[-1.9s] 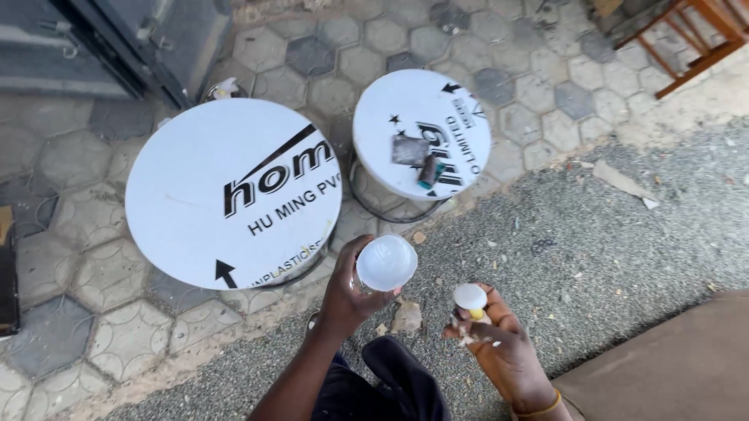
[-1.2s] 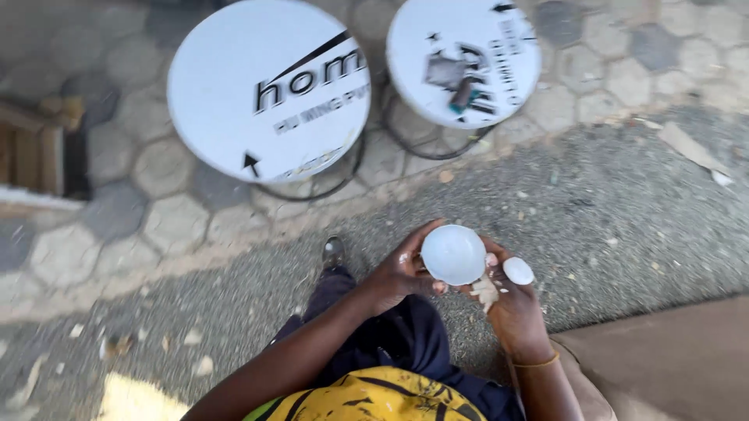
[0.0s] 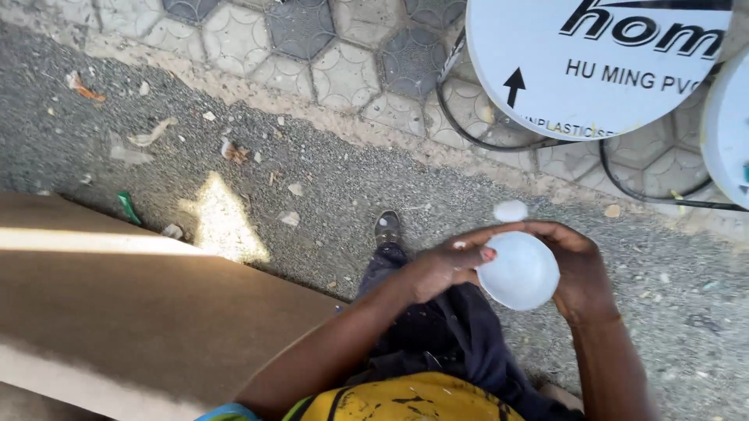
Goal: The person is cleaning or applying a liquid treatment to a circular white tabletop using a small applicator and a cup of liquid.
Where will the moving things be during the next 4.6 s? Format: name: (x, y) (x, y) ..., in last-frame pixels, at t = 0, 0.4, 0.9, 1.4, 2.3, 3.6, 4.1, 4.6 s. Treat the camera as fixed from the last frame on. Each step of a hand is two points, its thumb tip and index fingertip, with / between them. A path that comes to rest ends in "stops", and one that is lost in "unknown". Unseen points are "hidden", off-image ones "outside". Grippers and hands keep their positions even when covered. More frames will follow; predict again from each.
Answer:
translucent white plastic cup: (518, 270) (523, 269) (609, 317) (544, 309) (593, 326) outside outside outside
white round applicator with yellow handle: (509, 213) (519, 220) (605, 258) (557, 280) (606, 296) (596, 387) (565, 392) (586, 410)
thin flat stirring stick: (487, 303) (487, 303) (487, 303) (487, 303) (555, 335) hidden outside hidden
left hand: (494, 255)/(519, 226) (500, 256)/(525, 222) (612, 320)/(593, 262) (550, 305)/(548, 281) (605, 326)/(591, 296) outside/(610, 372) outside/(580, 368) outside/(597, 385)
right hand: (531, 244)/(524, 231) (568, 257)/(558, 224) (604, 368)/(599, 357) (499, 320)/(502, 315) (553, 344)/(553, 340) outside outside outside

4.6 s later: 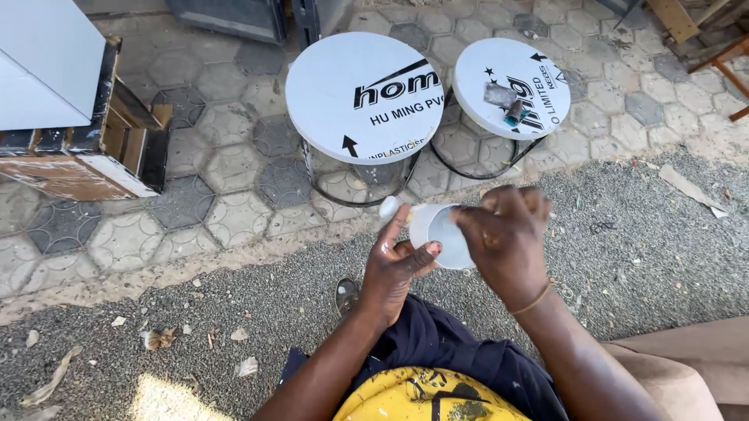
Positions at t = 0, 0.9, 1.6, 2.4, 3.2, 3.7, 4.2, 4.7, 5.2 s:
translucent white plastic cup: (442, 235) (436, 228) (436, 224) (440, 219) (436, 215) stops
white round applicator with yellow handle: (393, 208) (384, 202) (381, 200) (389, 197) stops
left hand: (438, 244)/(404, 208) (431, 240)/(399, 202) (429, 234)/(394, 197) (435, 230)/(400, 194) (438, 230)/(403, 192) (436, 226)/(403, 188) (432, 229)/(403, 192) (436, 232)/(405, 192) (441, 232)/(407, 195)
right hand: (456, 215)/(460, 223) (449, 205)/(453, 212) (461, 220)/(461, 216) (466, 205)/(469, 214) (455, 202)/(455, 208) (451, 198)/(453, 210) (437, 218)/(439, 229) (453, 205)/(448, 212) (443, 226)/(443, 232)

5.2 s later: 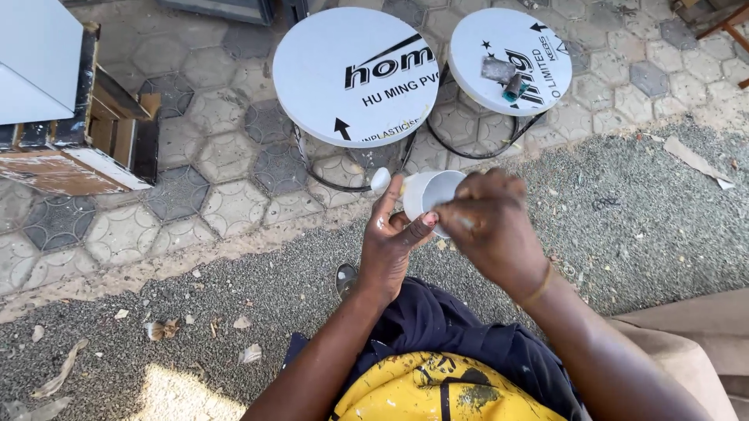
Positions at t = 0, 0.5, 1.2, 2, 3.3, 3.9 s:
translucent white plastic cup: (433, 198) (433, 200) (443, 211) (438, 208) (426, 202) (426, 200)
white round applicator with yellow handle: (385, 181) (380, 183) (386, 183) (382, 181) (363, 177) (362, 177)
left hand: (436, 218)/(400, 179) (434, 217)/(395, 181) (436, 223)/(400, 183) (435, 220)/(398, 180) (425, 223)/(380, 172) (423, 220)/(378, 171)
right hand: (438, 212)/(438, 217) (438, 225)/(437, 226) (467, 185)/(469, 192) (453, 201)/(451, 204) (445, 213)/(442, 207) (461, 207)/(462, 198)

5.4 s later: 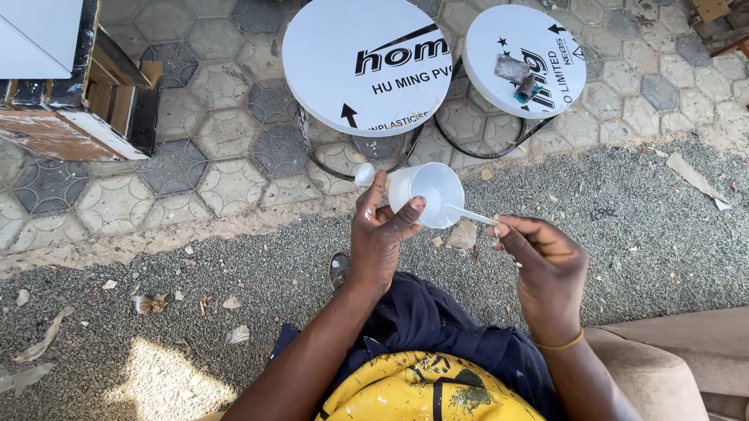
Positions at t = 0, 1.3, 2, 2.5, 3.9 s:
translucent white plastic cup: (428, 194) (426, 195) (429, 200) (436, 206) (438, 212)
white round applicator with yellow handle: (366, 175) (366, 176) (372, 179) (380, 181) (385, 188)
thin flat stirring stick: (473, 215) (493, 213) (479, 216) (472, 219) (470, 225)
left hand: (421, 202)/(381, 176) (411, 201)/(379, 178) (409, 201)/(385, 180) (417, 207)/(391, 181) (422, 212)/(397, 188)
right hand: (505, 231)/(501, 224) (528, 221)/(522, 217) (497, 229)/(500, 222) (488, 230)/(491, 222) (490, 239)/(494, 229)

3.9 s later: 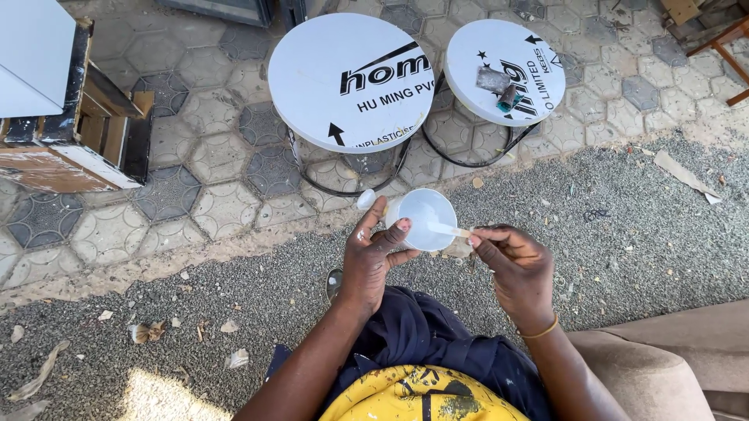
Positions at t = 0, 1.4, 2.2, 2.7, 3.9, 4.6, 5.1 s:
translucent white plastic cup: (423, 220) (414, 214) (419, 218) (411, 212) (459, 274) (437, 229) (432, 230)
white round applicator with yellow handle: (369, 200) (358, 200) (364, 202) (356, 201) (438, 232) (490, 224) (457, 233)
thin flat stirring stick: (452, 230) (468, 227) (462, 228) (463, 226) (351, 250) stops
left hand: (405, 221)/(382, 200) (395, 216)/(372, 196) (402, 221)/(377, 202) (392, 215)/(371, 196) (435, 254)/(449, 251) (423, 231)/(411, 211) (422, 229)/(414, 208)
right hand: (474, 243)/(478, 233) (492, 236)/(492, 228) (479, 238)/(480, 227) (488, 242)/(489, 234) (456, 229)/(446, 224) (506, 214)/(488, 211) (458, 240)/(449, 220)

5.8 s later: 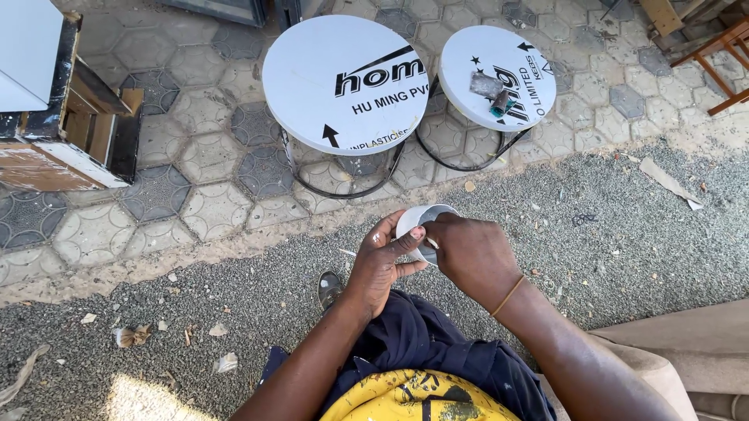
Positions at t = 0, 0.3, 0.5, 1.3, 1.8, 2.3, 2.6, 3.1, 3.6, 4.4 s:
white round applicator with yellow handle: (432, 241) (442, 239) (446, 240) (440, 254) (454, 237) (462, 233) (442, 256) (463, 235) (450, 234) (460, 257)
left hand: (419, 229)/(411, 214) (411, 227)/(404, 217) (416, 223)/(406, 220) (417, 220)/(404, 222) (416, 218)/(403, 220) (417, 222)/(407, 219) (418, 222)/(407, 218) (418, 225)/(407, 215) (420, 224)/(410, 220) (423, 220)/(398, 222)
right hand: (448, 243)/(435, 244) (458, 237)/(444, 240) (458, 235)/(446, 231) (453, 255)/(434, 256) (462, 240)/(450, 226) (473, 238)/(465, 223) (448, 264)/(444, 252) (471, 236)/(464, 224) (452, 239)/(448, 229) (472, 245)/(450, 243)

